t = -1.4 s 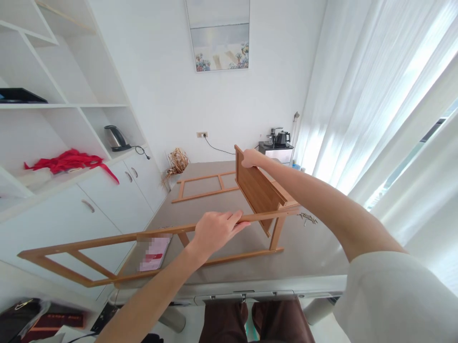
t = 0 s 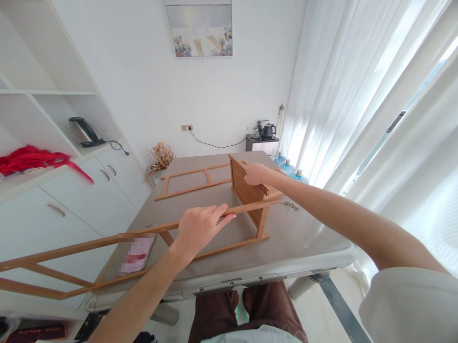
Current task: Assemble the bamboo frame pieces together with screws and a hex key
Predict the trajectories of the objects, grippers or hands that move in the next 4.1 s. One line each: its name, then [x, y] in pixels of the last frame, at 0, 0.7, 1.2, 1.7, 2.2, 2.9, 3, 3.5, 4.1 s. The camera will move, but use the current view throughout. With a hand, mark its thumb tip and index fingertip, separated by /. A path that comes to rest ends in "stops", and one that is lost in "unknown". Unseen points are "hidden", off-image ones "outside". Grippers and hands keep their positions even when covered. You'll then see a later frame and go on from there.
bamboo ladder-shaped side frame: [156, 230] [157, 231] [161, 225] [188, 214] [216, 203] [212, 207] [210, 209] [200, 213] [199, 214]
bamboo shelf panel: [248, 191] [246, 193] [246, 186] [245, 173] [249, 175] [249, 175] [248, 175] [245, 176] [243, 176]
left hand: [230, 215]/[223, 213] [230, 214]/[221, 211] [231, 211]/[221, 215] [261, 198]/[263, 183] stops
right hand: [244, 183]/[246, 178] [252, 190]/[245, 184] [256, 214]/[256, 198] [260, 210]/[259, 199] [286, 183]/[278, 178] [292, 205]/[289, 205] [288, 208]/[286, 209] [289, 211]/[288, 212] [292, 204]/[293, 202]

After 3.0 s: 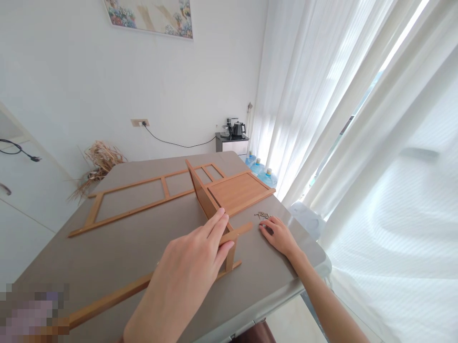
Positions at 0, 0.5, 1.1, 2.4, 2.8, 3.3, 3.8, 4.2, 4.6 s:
bamboo ladder-shaped side frame: [118, 296] [93, 311] [90, 313] [96, 310] [103, 305] [106, 303] [104, 306] [82, 314] [40, 338]
bamboo shelf panel: [206, 201] [200, 204] [197, 204] [196, 208] [198, 203] [200, 204] [199, 202] [197, 204] [192, 208]
small metal screw: hidden hidden hidden [271, 215] [265, 206] [251, 239] [244, 236] [239, 237] [237, 241]
left hand: [225, 241]/[227, 217] [225, 243]/[227, 217] [224, 244]/[227, 219] [225, 244]/[225, 218] [223, 243]/[226, 218] [223, 244]/[229, 223] [226, 242]/[233, 223] [225, 244]/[230, 224] [222, 245]/[227, 226]
right hand: [263, 226]/[261, 226] [264, 229]/[263, 229] [267, 218]/[267, 215] [268, 213]/[269, 212] [268, 204]/[268, 201] [263, 243]/[258, 236] [248, 247]/[246, 244] [243, 246]/[241, 245] [240, 245]/[239, 245]

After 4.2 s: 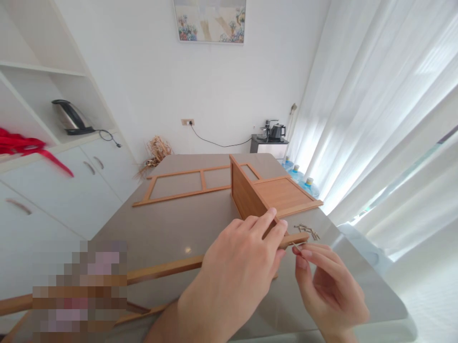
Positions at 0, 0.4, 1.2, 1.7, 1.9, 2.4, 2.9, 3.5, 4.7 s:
bamboo ladder-shaped side frame: [147, 274] [118, 282] [169, 270] [168, 268] [168, 267] [107, 286] [158, 271] [188, 265] [178, 265]
bamboo shelf panel: [248, 197] [243, 200] [249, 197] [247, 195] [248, 194] [244, 187] [243, 186] [248, 185] [248, 183]
small metal screw: [295, 246] [292, 251] [293, 247] [291, 247] [289, 248] [287, 248] stops
left hand: [279, 249]/[285, 228] [278, 250]/[282, 229] [273, 249]/[282, 223] [278, 245]/[282, 225] [279, 243]/[283, 225] [262, 228]/[284, 232] [268, 228]/[269, 225] [270, 222]/[269, 222] [270, 227]/[277, 225]
right hand: [298, 259]/[302, 256] [292, 256]/[300, 255] [297, 257]/[300, 252] [297, 251]/[294, 247] [295, 253]/[291, 248] [291, 251]/[291, 248] [286, 248]/[287, 249] [287, 244]/[284, 246] [286, 243]/[286, 242]

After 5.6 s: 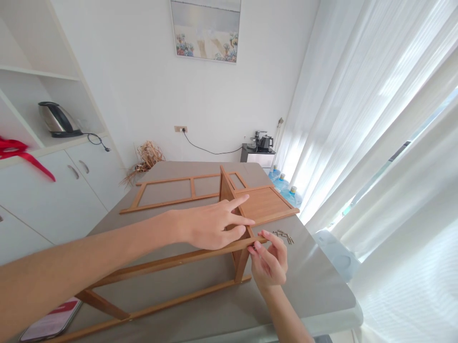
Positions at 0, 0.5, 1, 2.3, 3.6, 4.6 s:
bamboo ladder-shaped side frame: [132, 271] [102, 283] [123, 277] [144, 271] [150, 267] [158, 268]
bamboo shelf panel: [229, 193] [227, 202] [230, 207] [229, 209] [229, 206] [229, 205]
left hand: [247, 233]/[254, 226] [247, 251]/[253, 226] [248, 255]/[248, 249] [249, 251]/[248, 251] [244, 244]/[249, 232] [241, 244]/[249, 240]

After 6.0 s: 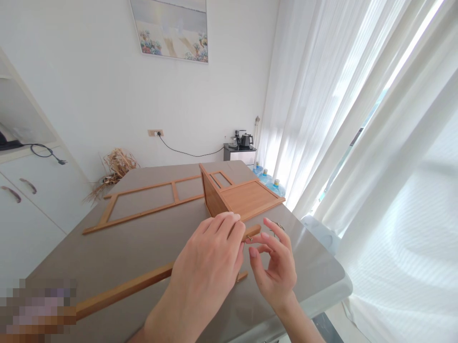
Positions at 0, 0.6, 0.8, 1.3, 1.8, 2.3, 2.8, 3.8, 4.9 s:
bamboo ladder-shaped side frame: [122, 291] [123, 291] [113, 297] [106, 299] [107, 297] [106, 298] [111, 298] [108, 299] [111, 295]
L-shaped hex key: hidden [275, 233] [272, 233] [269, 245] [261, 255] [252, 243] [251, 244] [256, 250] [248, 251]
right hand: [258, 250]/[262, 238] [275, 236]/[275, 232] [271, 234]/[273, 234] [269, 250]/[271, 240] [270, 258]/[264, 254] [256, 246]/[252, 246] [253, 247]/[251, 248] [263, 255]/[256, 250] [245, 257]/[241, 263]

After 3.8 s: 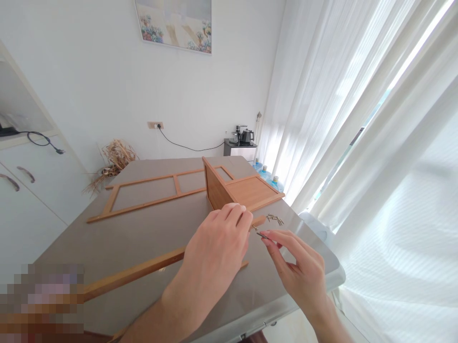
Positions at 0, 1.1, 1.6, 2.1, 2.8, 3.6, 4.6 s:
bamboo ladder-shaped side frame: [129, 275] [131, 273] [130, 274] [132, 273] [137, 271] [136, 271] [141, 270]
L-shaped hex key: [263, 237] [256, 237] [259, 237] [263, 237] [258, 237] [261, 236] [257, 230]
right hand: [269, 242]/[263, 237] [253, 243]/[248, 248] [259, 246]/[255, 248] [270, 246]/[262, 243] [265, 245]/[258, 243] [265, 248]/[258, 245] [260, 233]/[260, 227]

